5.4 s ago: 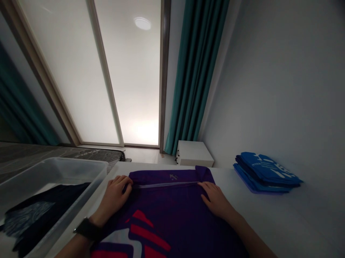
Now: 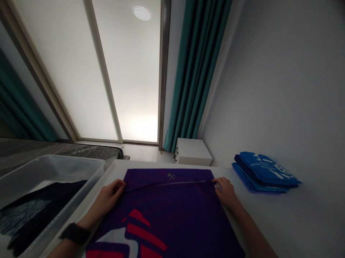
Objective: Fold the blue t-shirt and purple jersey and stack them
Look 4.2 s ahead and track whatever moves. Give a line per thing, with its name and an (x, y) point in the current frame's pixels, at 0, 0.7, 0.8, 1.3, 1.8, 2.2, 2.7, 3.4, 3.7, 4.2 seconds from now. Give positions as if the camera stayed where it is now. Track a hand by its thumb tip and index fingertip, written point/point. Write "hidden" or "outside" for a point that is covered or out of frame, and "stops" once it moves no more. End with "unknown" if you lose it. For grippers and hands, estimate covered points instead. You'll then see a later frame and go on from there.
purple jersey: (168, 216) (168, 216) (168, 216) (168, 215) (169, 202) (170, 202) (170, 210) (168, 210) (168, 211) (170, 217)
left hand: (126, 186)/(125, 188) (127, 186)/(126, 188) (127, 186)/(126, 188) (126, 182)/(125, 185) (133, 153)/(132, 155) (134, 151)/(133, 154) unknown
right hand: (218, 188)/(212, 183) (217, 179)/(214, 180) (216, 178)/(214, 180) (215, 179)/(211, 179) (209, 160)/(206, 158) (212, 163)/(210, 162) (215, 181)/(214, 178) (219, 187)/(216, 182) (218, 191)/(214, 183) (220, 194)/(216, 187)

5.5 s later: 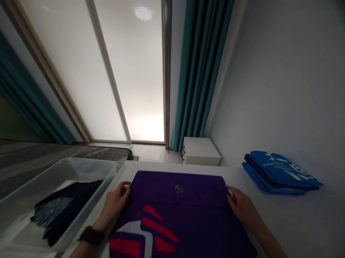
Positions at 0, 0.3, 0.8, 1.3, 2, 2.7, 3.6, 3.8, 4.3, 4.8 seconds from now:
purple jersey: (180, 216) (179, 214) (175, 205) (173, 204) (173, 205) (177, 212) stops
left hand: (130, 188)/(131, 185) (128, 188)/(129, 186) (128, 190)/(130, 188) (129, 194)/(131, 192) (127, 195)/(129, 194) (128, 190)/(135, 181) (151, 184)/(152, 173) stops
right hand: (225, 195)/(220, 187) (172, 198)/(165, 198) (141, 172)/(136, 176) (139, 175)/(136, 176) (138, 191)/(135, 193) (144, 192)/(144, 180) (157, 187)/(158, 174) (171, 182)/(175, 171) (184, 180)/(188, 169) (204, 186)/(209, 174)

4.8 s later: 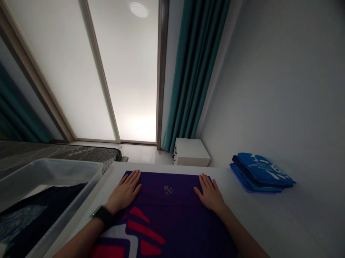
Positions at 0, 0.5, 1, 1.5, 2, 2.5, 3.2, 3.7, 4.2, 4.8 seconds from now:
left hand: (140, 186)/(142, 173) (140, 185)/(142, 173) (140, 183)/(142, 171) (135, 179)/(138, 169) (162, 183)/(163, 171) (168, 184)/(168, 172) (144, 179)/(144, 169) (128, 170)/(133, 167) (127, 170)/(130, 171) (127, 170)/(128, 170)
right hand: (195, 187)/(200, 176) (198, 187)/(202, 176) (197, 185)/(201, 174) (200, 183)/(202, 174) (179, 180)/(179, 170) (173, 181)/(175, 171) (197, 181)/(201, 172) (204, 175)/(201, 170) (205, 174)/(204, 175) (206, 176)/(206, 177)

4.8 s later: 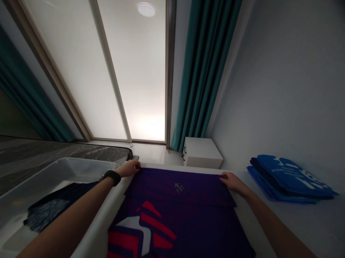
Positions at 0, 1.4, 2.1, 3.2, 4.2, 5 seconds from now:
purple jersey: (181, 215) outside (178, 253) (181, 250) (182, 249) (179, 245)
left hand: (138, 170)/(140, 170) (109, 214)/(112, 216) (117, 218)/(118, 212) (114, 220)/(117, 214) (112, 223)/(115, 223) (111, 224)/(113, 230)
right hand: (220, 178)/(220, 180) (248, 226)/(245, 228) (242, 232)/(237, 219) (243, 233)/(239, 221) (133, 192)/(125, 194) (127, 192)/(125, 194)

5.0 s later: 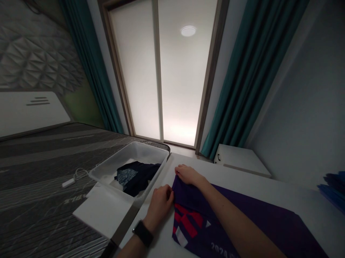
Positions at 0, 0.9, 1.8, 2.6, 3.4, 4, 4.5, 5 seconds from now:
purple jersey: (237, 225) (237, 223) (233, 219) (232, 219) (234, 223) (234, 223) (234, 223) (232, 221)
left hand: (172, 192)/(173, 197) (174, 180)/(177, 173) (172, 175)/(175, 171) (174, 177)/(178, 176) (181, 187)/(184, 177) stops
right hand: (179, 174)/(176, 175) (177, 187)/(175, 176) (178, 171)/(176, 172) (178, 170)/(176, 167) (187, 187)/(187, 175) (240, 207)/(240, 192) (279, 203)/(274, 195) (285, 205)/(285, 209)

